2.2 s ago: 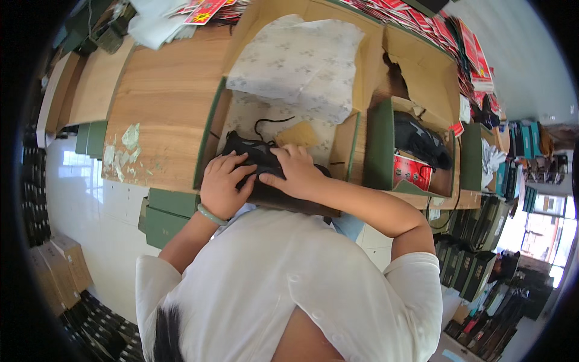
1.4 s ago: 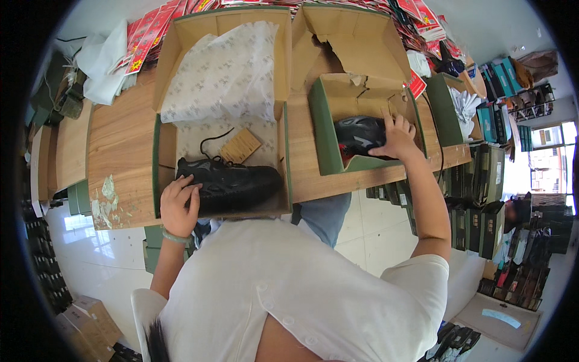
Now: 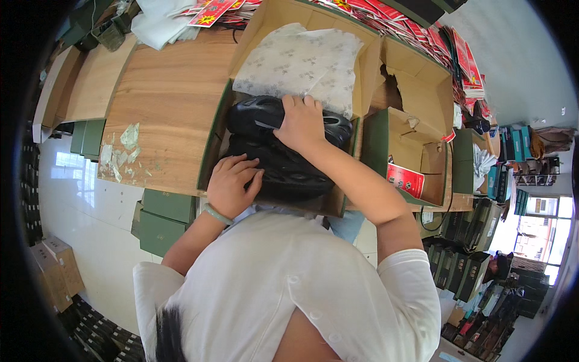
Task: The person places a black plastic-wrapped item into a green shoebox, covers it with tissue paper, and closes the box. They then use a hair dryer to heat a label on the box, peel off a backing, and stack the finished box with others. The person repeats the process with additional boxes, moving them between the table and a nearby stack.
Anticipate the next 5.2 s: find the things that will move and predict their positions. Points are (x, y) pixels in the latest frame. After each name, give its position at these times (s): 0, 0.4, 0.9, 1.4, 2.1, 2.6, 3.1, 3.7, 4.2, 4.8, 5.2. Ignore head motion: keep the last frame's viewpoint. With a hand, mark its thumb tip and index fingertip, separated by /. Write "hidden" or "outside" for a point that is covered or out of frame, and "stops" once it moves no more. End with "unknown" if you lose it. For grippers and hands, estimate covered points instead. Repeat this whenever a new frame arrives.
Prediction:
long red printed packet: (404, 180) (404, 180) (398, 178) (424, 166) (273, 192) (260, 196) (270, 199) stops
small red and white card: hidden hidden hidden hidden (405, 151) (405, 151) (396, 146) (378, 159) (337, 167) stops
patterned white tissue paper: (299, 65) (299, 65) (299, 65) (299, 65) (299, 65) (299, 65) (299, 65) (299, 65) (299, 65) (304, 75) (312, 69)
left hand: (260, 174)/(257, 171) (257, 171)/(257, 166) (254, 171)/(260, 162) (255, 167)/(259, 158) (180, 197)/(197, 171) (238, 185)/(239, 184) (234, 189)/(234, 184) (227, 155)/(228, 148) (237, 149)/(239, 141) (232, 98)/(222, 71) (262, 69)/(254, 72)
right hand: (279, 128)/(287, 103) (271, 137)/(284, 102) (394, 185)/(399, 160) (431, 166)/(434, 160) (278, 196)/(274, 194) (278, 203)/(277, 199) (397, 161)/(409, 149) (383, 177)/(382, 178) (354, 122)/(365, 130) (342, 76)/(353, 64) (347, 72)/(359, 51)

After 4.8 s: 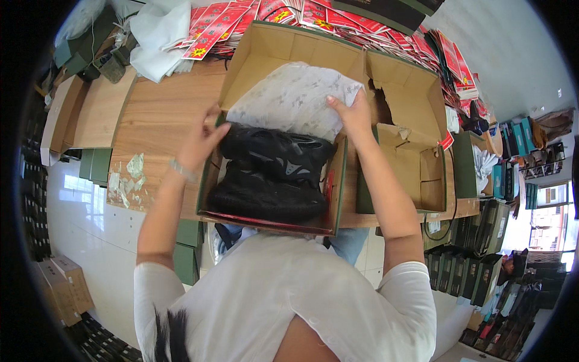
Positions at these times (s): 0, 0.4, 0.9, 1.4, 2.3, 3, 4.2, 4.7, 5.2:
patterned white tissue paper: (291, 101) (300, 95) (299, 85) (312, 103) (276, 189) (270, 187) (277, 169) (277, 169) hidden
intact green shoebox: (274, 156) (274, 156) (274, 156) (274, 156) (274, 156) (274, 156) (274, 156) (278, 144) (275, 157)
left hand: (226, 129)/(215, 104) (253, 98)/(247, 102) (263, 78)/(261, 82) (281, 88)/(280, 89) (194, 220)/(208, 208) (223, 234)/(234, 226) (228, 221)/(230, 206) (183, 180)/(183, 163) (208, 178)/(199, 154)
right hand: (326, 99)/(338, 85) (327, 95)/(339, 73) (314, 80)/(317, 61) (337, 129)/(334, 109) (339, 243)/(320, 230) (290, 256)/(287, 229) (365, 121)/(362, 125) (371, 110)/(352, 98) (330, 189)/(342, 170)

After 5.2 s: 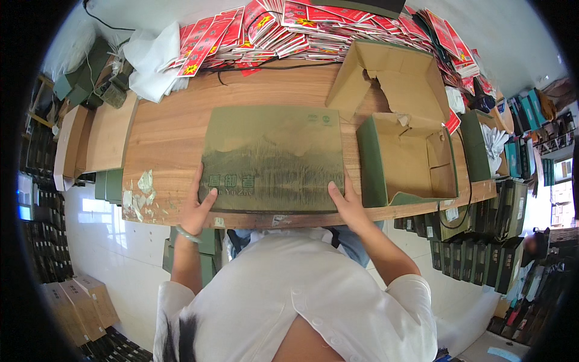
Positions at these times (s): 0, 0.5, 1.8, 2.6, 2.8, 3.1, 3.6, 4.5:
intact green shoebox: (271, 160) (263, 156) (168, 133) (191, 134) stops
torn green shoebox: (405, 148) (405, 148) (398, 151) (313, 138) (311, 140) (307, 138) (276, 130) (301, 144)
black hair dryer: hidden hidden hidden (423, 94) (421, 97) (419, 126) (417, 142) (444, 207)
white barcode label: hidden hidden hidden hidden (365, 154) (353, 124) (323, 105) (360, 134)
left hand: (209, 187)/(200, 167) (197, 185)/(196, 172) (151, 186)/(119, 197) (333, 205)/(321, 197) (319, 189)/(311, 184) (278, 167)/(282, 158) (236, 159)/(247, 146) (279, 169)/(289, 164)
right hand: (329, 185)/(342, 166) (325, 193)/(330, 167) (444, 177)/(451, 178) (430, 161)/(438, 160) (423, 171)/(425, 168) (411, 211)/(414, 207) (408, 166)/(405, 170) (437, 254)/(424, 235)

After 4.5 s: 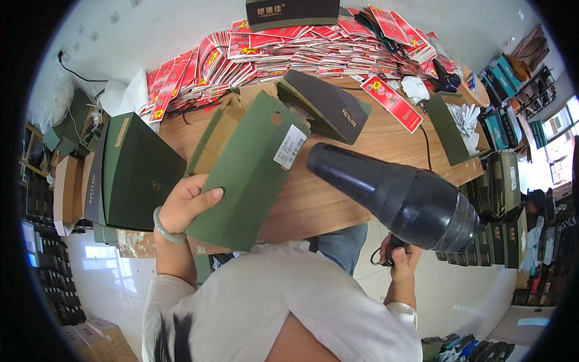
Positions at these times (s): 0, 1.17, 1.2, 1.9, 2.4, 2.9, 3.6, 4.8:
black hair dryer: (403, 199) (361, 196) (362, 197) (367, 191) (370, 191) (361, 197) (384, 205) (384, 187)
white barcode label: (289, 147) (277, 147) (276, 147) (272, 148) (269, 158) (277, 156) (285, 155) (282, 156)
left hand: (219, 192)/(230, 187) (209, 191)/(220, 183) (208, 191)/(219, 183) (204, 193)/(214, 183) (204, 192)/(213, 181) (207, 199)/(217, 193) (212, 203)/(224, 197) (209, 203)/(221, 196)
right hand: (401, 250)/(390, 232) (359, 245)/(368, 225) (359, 246)/(369, 224) (360, 245)/(366, 225) (357, 242)/(370, 218) (352, 242)/(368, 217) (366, 256)/(377, 232) (373, 240)/(371, 224)

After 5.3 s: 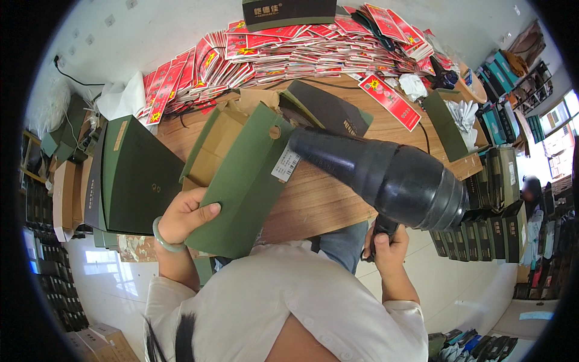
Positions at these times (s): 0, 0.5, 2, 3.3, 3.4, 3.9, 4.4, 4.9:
black hair dryer: (389, 179) (386, 197) (386, 183) (370, 215) (367, 214) (377, 193) (379, 188) (411, 172)
white barcode label: (287, 163) (284, 158) (272, 152) (273, 152) (272, 150) (273, 155) (274, 168) (274, 158)
left hand: (216, 209)/(227, 202) (216, 206)/(228, 199) (200, 205)/(211, 199) (200, 205)/(211, 199) (199, 204)/(210, 198) (198, 208)/(210, 202) (205, 212)/(216, 206) (199, 210)/(210, 205)
right hand: (381, 234)/(375, 225) (374, 251)/(369, 230) (377, 236)/(372, 229) (350, 258)/(360, 242) (354, 261)/(360, 245) (366, 242)/(364, 236) (370, 241)/(366, 231) (383, 216)/(387, 212)

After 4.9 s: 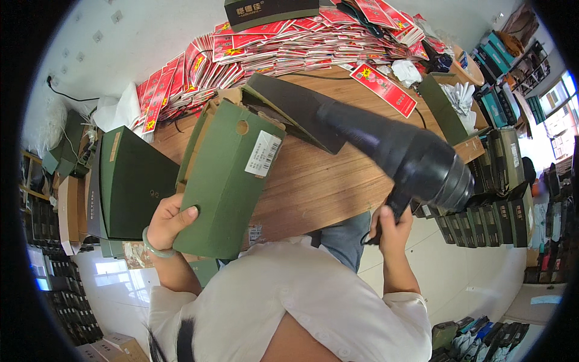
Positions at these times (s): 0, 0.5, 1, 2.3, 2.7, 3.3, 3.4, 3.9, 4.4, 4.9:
torn green shoebox: (228, 172) (237, 181) (237, 202) (242, 197) (245, 197) (248, 195) (248, 195) (247, 190) stops
black hair dryer: (407, 158) (402, 131) (393, 128) stops
white barcode label: (263, 153) (275, 178) (281, 208) (287, 208) (291, 206) stops
left hand: (193, 209)/(204, 204) (197, 211)/(198, 203) (190, 203)/(191, 198) (205, 210)/(206, 204) (207, 207)/(208, 201) (213, 205)/(213, 198) (214, 205)/(214, 198) (211, 202)/(211, 197) stops
right hand: (380, 206)/(385, 202) (407, 146)/(390, 157) (349, 178)/(364, 169) (309, 195)/(305, 191) (311, 197)/(310, 190) (315, 193)/(314, 189) (316, 194)/(315, 191) (313, 205)/(320, 191) (313, 197)/(313, 193) (315, 205)/(316, 200)

